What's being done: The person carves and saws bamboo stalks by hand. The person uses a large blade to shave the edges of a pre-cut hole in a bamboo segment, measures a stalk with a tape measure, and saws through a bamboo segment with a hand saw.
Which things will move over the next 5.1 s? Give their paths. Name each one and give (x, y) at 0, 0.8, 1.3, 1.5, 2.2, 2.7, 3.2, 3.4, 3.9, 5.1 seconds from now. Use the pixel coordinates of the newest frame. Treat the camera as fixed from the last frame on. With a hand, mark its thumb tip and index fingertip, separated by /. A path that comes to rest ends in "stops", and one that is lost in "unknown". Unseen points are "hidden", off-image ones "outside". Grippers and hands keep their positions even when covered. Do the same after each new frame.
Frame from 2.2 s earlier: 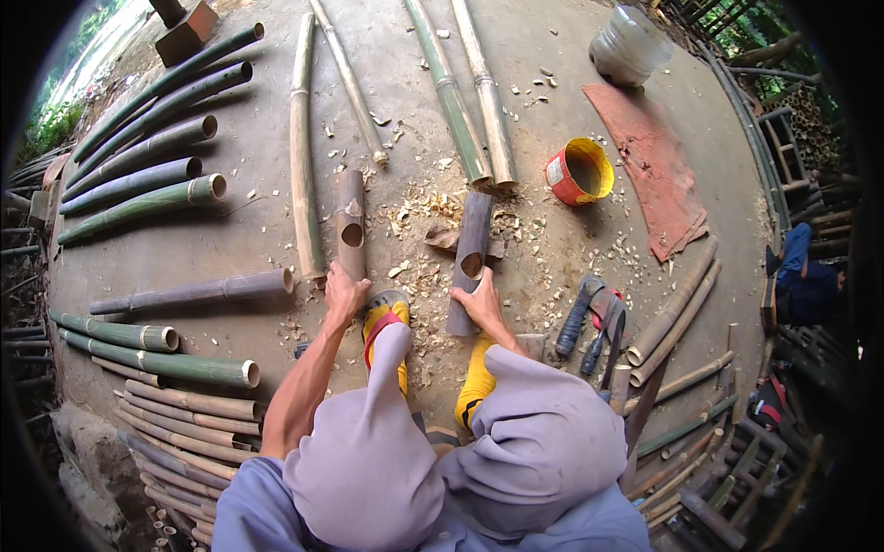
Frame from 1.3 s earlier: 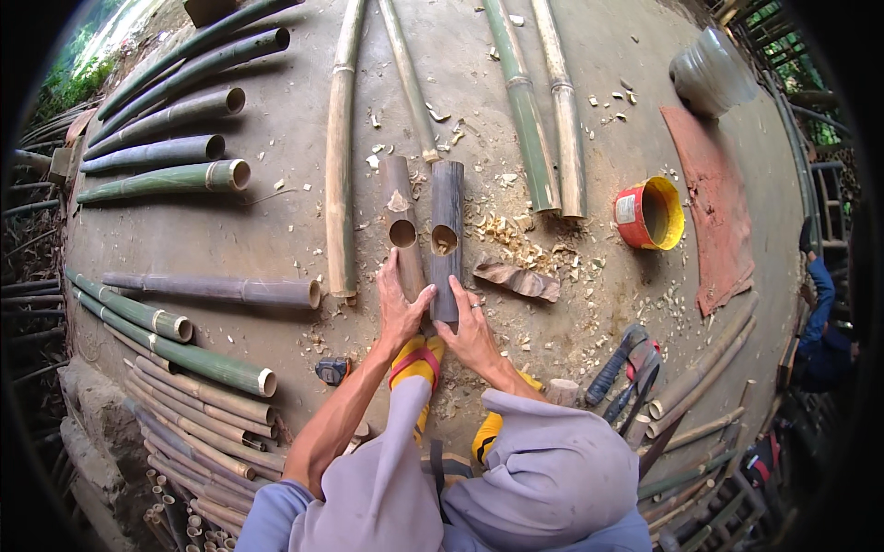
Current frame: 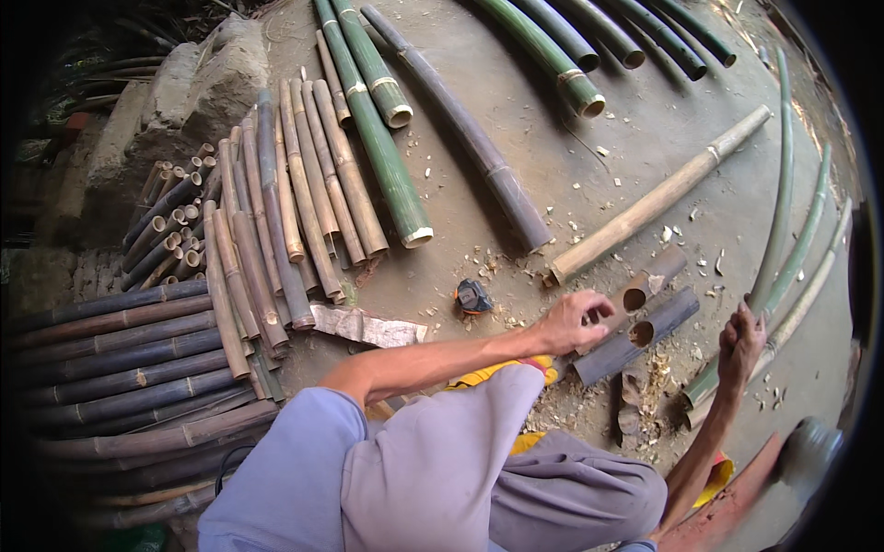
short dark gray bamboo segment with a hole: (639, 335) (639, 335) (639, 335) (639, 335) (720, 290) (738, 292) (730, 294) stops
short brown bamboo segment with a hole: (637, 294) (637, 294) (637, 294) (637, 294) (695, 239) (707, 234) stops
thin pale green bamboo stalk: (782, 214) (231, 251) (228, 238) stops
long green and tan bamboo pole: (666, 193) (666, 193) (666, 193) (666, 193) (688, 198) (717, 183) (715, 177) (722, 213) (682, 384) outside
left hand: (607, 332)/(612, 314) (254, 258)/(247, 262) (431, 282)/(436, 267) (534, 329)/(532, 306) (566, 276)/(561, 273) (631, 257)/(626, 247) (630, 242)/(624, 214) (625, 275)/(629, 272) (571, 374)/(568, 378) (573, 545)/(608, 528)
right hand: (746, 304)/(748, 297) (663, 391)/(681, 359) (659, 385)/(673, 362) (589, 398)/(604, 364) (648, 307)/(645, 300) (675, 300)/(672, 297) (675, 298)/(678, 289) (656, 316)/(665, 305) (555, 415)/(574, 396) (550, 496)/(568, 504)

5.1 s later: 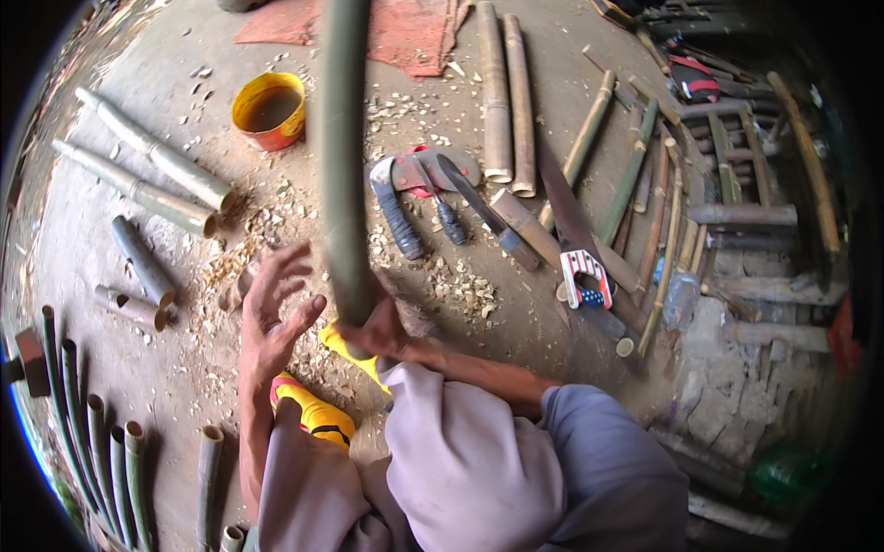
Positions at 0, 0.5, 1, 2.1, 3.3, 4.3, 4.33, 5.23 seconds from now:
long green and tan bamboo pole: (343, 152) (509, 151) (554, 125) (550, 106) stops
small notched brown wood piece: (251, 276) (251, 276) (251, 276) (255, 276) (295, 250) (287, 297) stops
pale rectangular wood block: (348, 493) (348, 493) (348, 493) (348, 493) (297, 478) (277, 330) (278, 329) (243, 348)
machete with a gray handle: (486, 214) (486, 214) (486, 214) (486, 214) (486, 214) (486, 214) (486, 214) (483, 196)
left hand: (319, 300)/(298, 251) (256, 380)/(247, 364) (274, 388)/(269, 376) (272, 436)/(261, 431) (340, 486)/(309, 485) (287, 374)/(255, 362) (288, 377)/(258, 364) (190, 304)/(168, 303)
right hand: (337, 325)/(345, 281) (475, 245)/(476, 242) (546, 198)/(565, 182) (276, 268)/(244, 253) (315, 277)/(307, 243) (446, 245)/(449, 224) (468, 238)/(474, 214) (506, 256)/(522, 244)

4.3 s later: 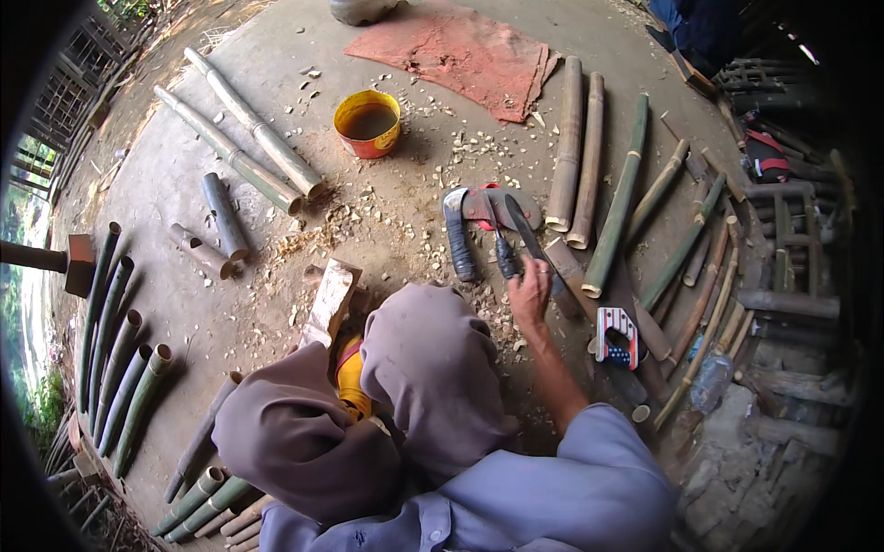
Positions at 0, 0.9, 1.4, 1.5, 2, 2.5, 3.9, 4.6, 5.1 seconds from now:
short dark gray bamboo segment with a hole: (224, 217) (224, 217) (215, 217) (202, 218) (190, 321) (237, 317) (222, 307) (216, 312) (217, 311)
pale rectangular wood block: (329, 305) (318, 282) stops
machete with a gray handle: (536, 253) (538, 244) (561, 183) (574, 211) (501, 88) (292, 280) (320, 283) (319, 289) (299, 281)
left hand: (322, 352)/(299, 333) (257, 263)/(237, 256) (246, 235)/(229, 251) (220, 234)/(206, 249) (142, 311)/(139, 305) (206, 311)/(195, 308) (209, 317)/(192, 311) (210, 334)/(193, 318) (207, 345)/(197, 321)
right hand: (516, 277)/(526, 257) (549, 304)/(567, 297) (562, 270)/(581, 260) (566, 233)/(590, 227) (505, 197)/(523, 164) (352, 335)/(360, 309) (364, 321)/(374, 304) (364, 332)/(374, 316) (342, 322)/(351, 303)

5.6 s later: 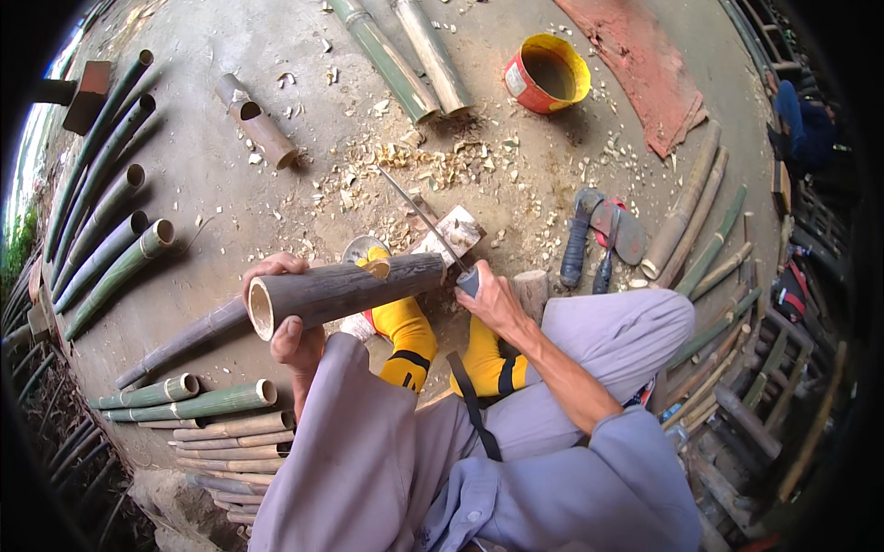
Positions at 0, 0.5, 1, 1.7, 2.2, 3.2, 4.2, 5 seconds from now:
short dark gray bamboo segment with a hole: (352, 287) (350, 285) (356, 283) (351, 261) (364, 268) (362, 271) (370, 268) (372, 263)
machete with a gray handle: (434, 232) (455, 196) (502, 174) (446, 230) (449, 238) (444, 228) (457, 249) (437, 235)
left hand: (287, 310)/(264, 253) (281, 311)/(262, 265) (283, 312)/(267, 257) (262, 259)/(259, 218) (286, 262)/(265, 236) (295, 287)/(273, 236) (310, 271)/(282, 232) (326, 268)/(299, 214)
right hand: (461, 289)/(478, 273) (456, 291)/(480, 269) (471, 298)/(499, 277) (467, 295)/(486, 280) (463, 296)/(482, 275) (469, 290)/(486, 275) (469, 290)/(487, 278) (462, 293)/(482, 280)

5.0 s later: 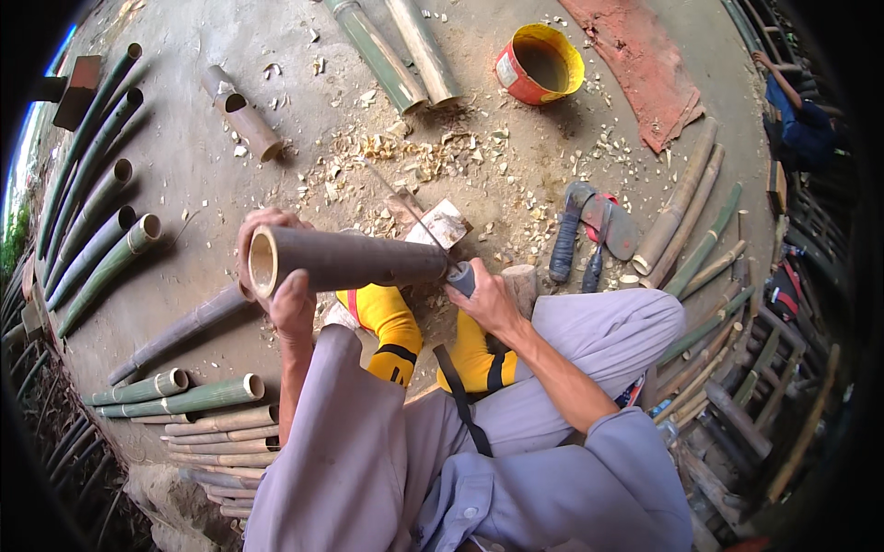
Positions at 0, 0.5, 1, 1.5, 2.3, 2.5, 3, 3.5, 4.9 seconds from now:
short dark gray bamboo segment with a hole: (351, 259) (345, 260) (356, 253) (344, 260) (337, 279) (325, 258) (329, 260) (336, 272) (332, 263)
machete with a gray handle: (423, 228) (455, 171) (425, 213) (449, 194) (440, 201) (418, 222) (482, 163) (427, 226) (441, 203)
left hand: (303, 266)/(276, 210) (272, 269)/(240, 222) (303, 261)/(257, 206) (273, 280)/(238, 234) (269, 327)/(251, 265) (233, 278)/(214, 232) (261, 261)/(235, 234) (276, 298)/(244, 248) (273, 255)/(243, 230)

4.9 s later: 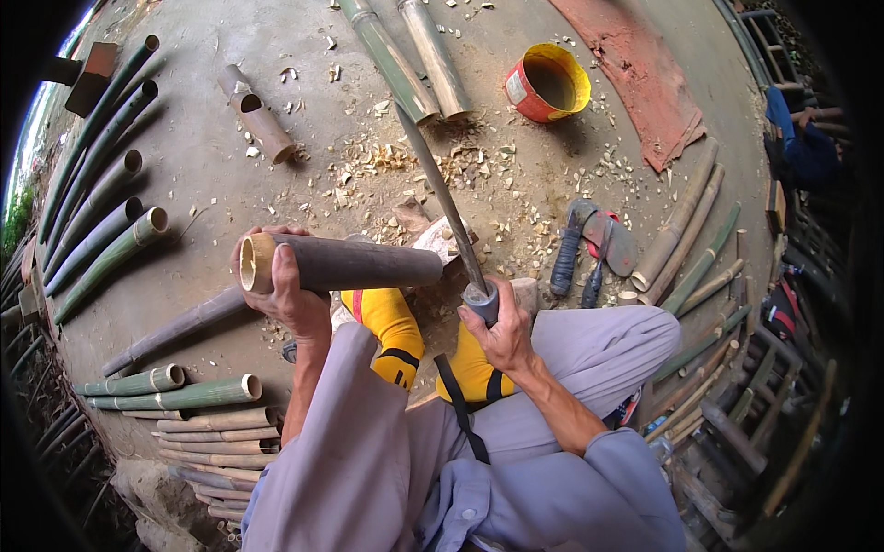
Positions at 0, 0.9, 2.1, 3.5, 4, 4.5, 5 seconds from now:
machete with a gray handle: (450, 214) (447, 204) (428, 228) (445, 206) (428, 235) (444, 206) (443, 223)
left hand: (287, 252)/(257, 227) (273, 277)/(248, 228) (289, 237)/(261, 201) (324, 290)/(278, 226) (306, 299)/(283, 228) (284, 252)/(261, 219) (309, 265)/(277, 217)
right hand: (463, 308)/(484, 280) (455, 294)/(475, 277) (446, 292)/(464, 280) (452, 295)/(473, 277) (444, 297)/(461, 283) (447, 293)/(470, 273) (454, 286)/(471, 283)

